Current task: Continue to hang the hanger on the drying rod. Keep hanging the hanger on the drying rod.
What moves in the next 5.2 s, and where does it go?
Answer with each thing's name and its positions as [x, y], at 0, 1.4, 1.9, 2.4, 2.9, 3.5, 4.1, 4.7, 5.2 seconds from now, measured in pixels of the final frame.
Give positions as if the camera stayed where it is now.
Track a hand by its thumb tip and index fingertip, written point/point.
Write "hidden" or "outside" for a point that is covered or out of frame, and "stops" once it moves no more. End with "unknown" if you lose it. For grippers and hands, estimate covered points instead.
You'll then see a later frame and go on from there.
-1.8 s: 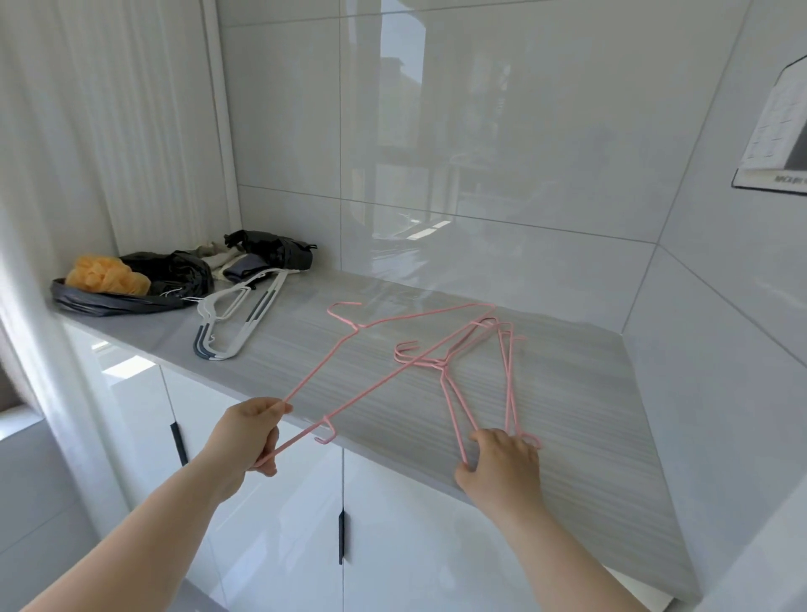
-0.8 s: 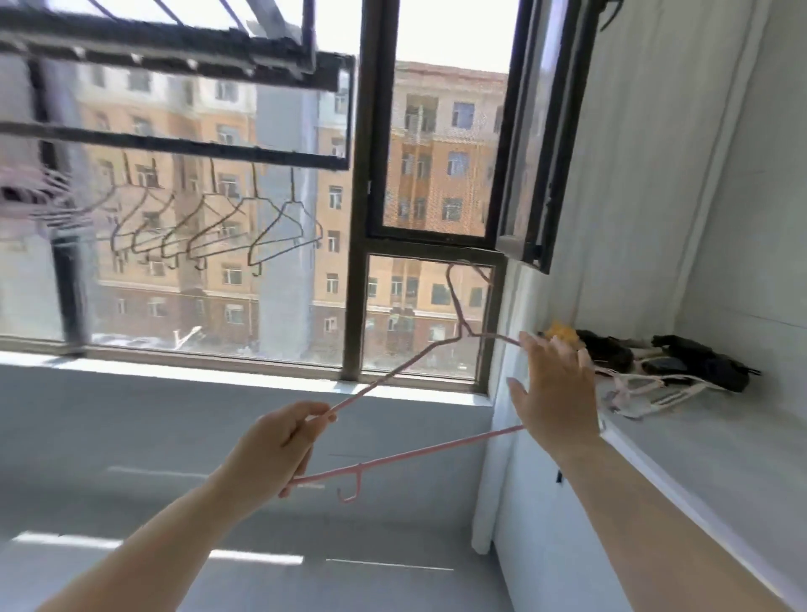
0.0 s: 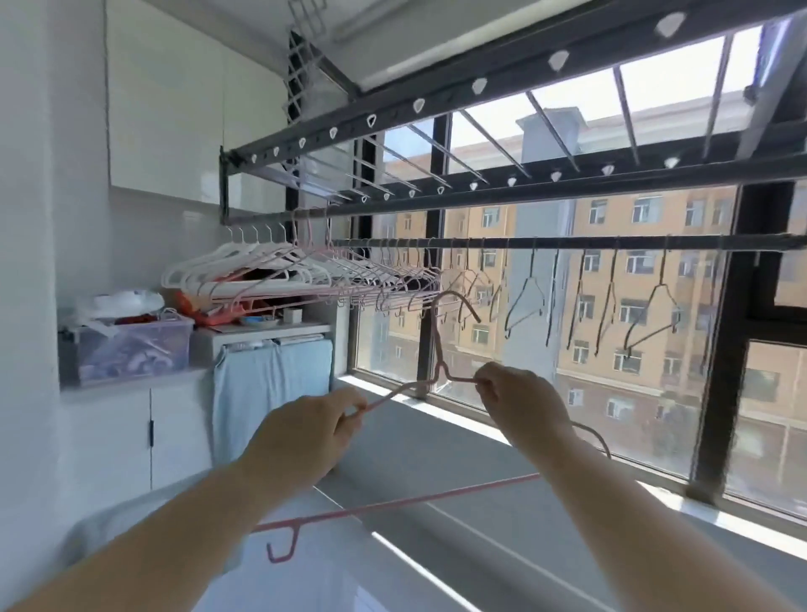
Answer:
pink wire hanger: [429, 442] [333, 268] [298, 260] [351, 280] stops
left hand: [364, 406]/[371, 399] [317, 260]/[319, 265] [329, 269]/[332, 261] [449, 372]/[469, 385] outside unknown
right hand: [480, 369]/[474, 371] [423, 211]/[422, 196] [424, 242]/[417, 220] [545, 380]/[543, 358] outside unknown

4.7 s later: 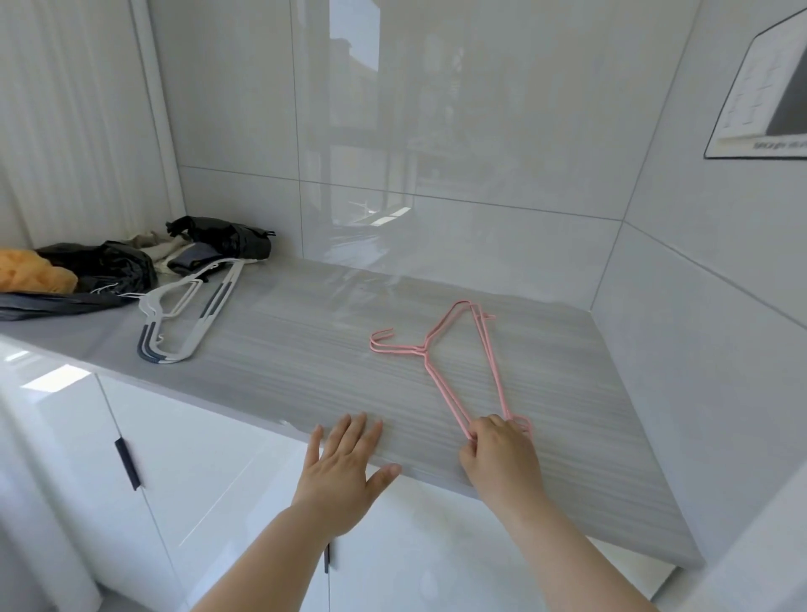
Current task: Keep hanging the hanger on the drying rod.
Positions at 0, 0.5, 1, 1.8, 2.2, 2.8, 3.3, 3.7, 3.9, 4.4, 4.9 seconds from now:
pink wire hanger: [463, 360] [467, 345] [446, 384] [388, 391] [354, 388] [264, 523] hidden hidden hidden hidden hidden
pink wire hanger: [465, 362] [469, 348] [460, 365] [448, 357] [446, 363] [457, 370] stops
left hand: [390, 475]/[376, 400] [407, 423]/[386, 410] [431, 428]/[434, 420] [356, 424]/[358, 407] [306, 418]/[317, 397] outside unknown
right hand: [467, 462]/[470, 468] [494, 425]/[484, 424] [472, 455]/[462, 457] [480, 486]/[487, 468] [485, 418]/[492, 397] [334, 348]/[320, 335] unknown

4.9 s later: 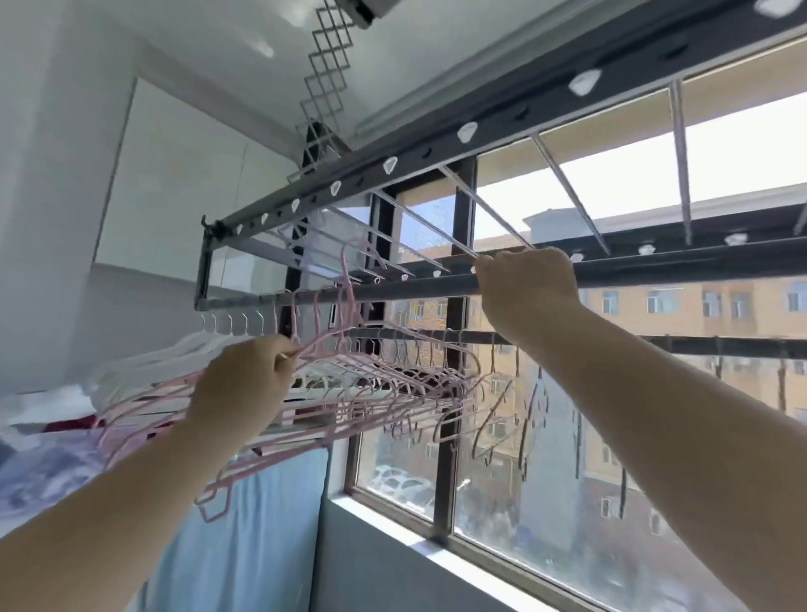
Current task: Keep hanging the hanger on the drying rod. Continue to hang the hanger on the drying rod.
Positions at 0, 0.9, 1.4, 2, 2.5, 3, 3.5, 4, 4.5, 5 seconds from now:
pink wire hanger: [347, 385] [339, 412] [365, 412] stops
left hand: [288, 345]/[295, 343] [318, 375]/[327, 364] outside unknown
right hand: [488, 271]/[479, 264] [523, 339]/[505, 311] outside unknown

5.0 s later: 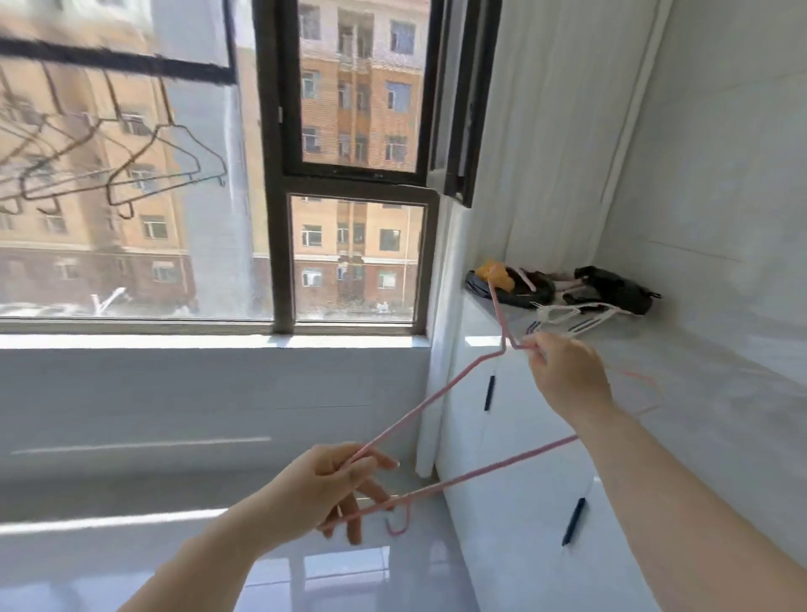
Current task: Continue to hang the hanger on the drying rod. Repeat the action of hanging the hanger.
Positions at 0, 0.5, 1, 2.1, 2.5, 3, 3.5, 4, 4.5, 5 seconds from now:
pink wire hanger: [498, 410] [182, 384] outside outside outside outside outside hidden hidden hidden
left hand: [374, 459]/[396, 469] [38, 399]/[72, 401] outside outside outside outside outside [220, 363]/[220, 366] [501, 394]/[510, 401] [547, 346]/[544, 330]
right hand: [533, 346]/[523, 335] [190, 295]/[186, 292] outside outside outside outside outside [378, 343]/[377, 343] [672, 440]/[676, 430] [672, 474]/[678, 471]

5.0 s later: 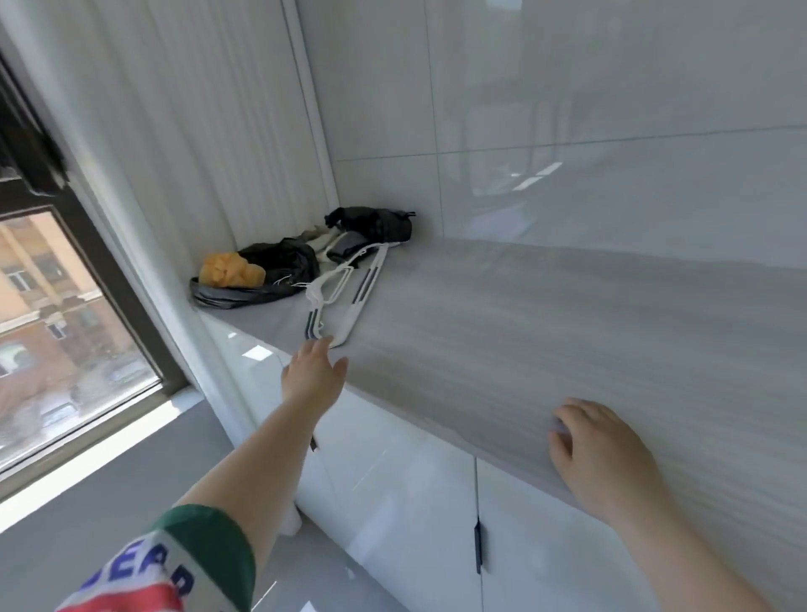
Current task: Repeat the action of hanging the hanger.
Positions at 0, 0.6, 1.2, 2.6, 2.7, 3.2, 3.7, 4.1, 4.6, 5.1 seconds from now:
white hanger with dark grips: [344, 291] [351, 300] [374, 315] [412, 311] [443, 329] [497, 322] [452, 371] outside hidden hidden
white hanger with dark grips: [344, 297] [352, 303] [373, 318] [413, 317] [446, 335] [522, 379] stops
left hand: [342, 354]/[326, 331] [356, 350]/[350, 360] [359, 350]/[342, 371] [349, 347]/[354, 359] [380, 363]/[384, 374] [435, 355]/[443, 361] [284, 471]/[313, 480] unknown
right hand: [558, 446]/[563, 441] [554, 430]/[556, 424] [552, 428]/[555, 422] [553, 440]/[554, 430] [557, 450]/[554, 431] [580, 432]/[567, 404] [541, 324]/[552, 259] [125, 347]/[185, 359] unknown

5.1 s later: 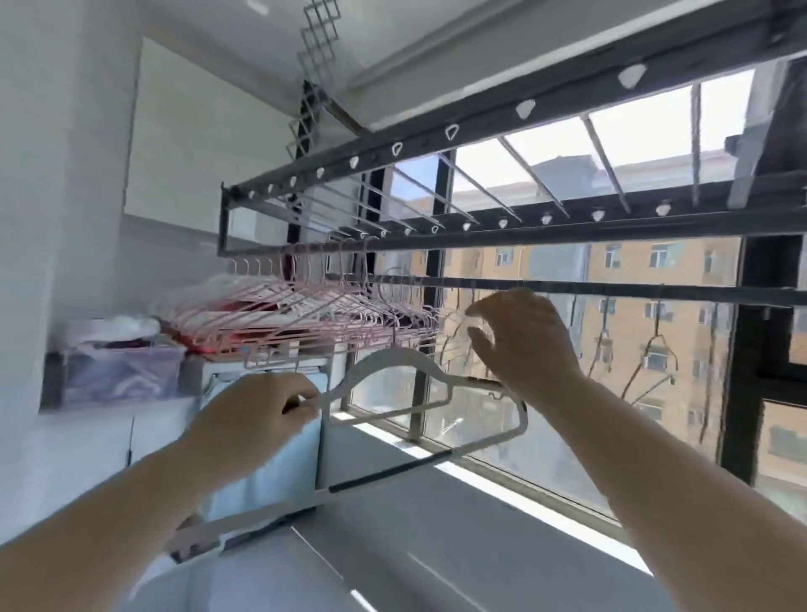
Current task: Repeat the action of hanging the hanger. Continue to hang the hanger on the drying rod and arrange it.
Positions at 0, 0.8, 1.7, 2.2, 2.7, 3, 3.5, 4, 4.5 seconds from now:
white hanger with dark grips: [378, 423] [384, 325] [377, 322] [395, 327] hidden hidden hidden hidden hidden
left hand: [321, 401]/[321, 419] [354, 301]/[352, 306] [382, 322]/[385, 322] [529, 447]/[530, 467] outside unknown
right hand: [472, 317]/[465, 299] [497, 240]/[497, 225] [497, 316]/[493, 291] [709, 436]/[714, 441] unknown

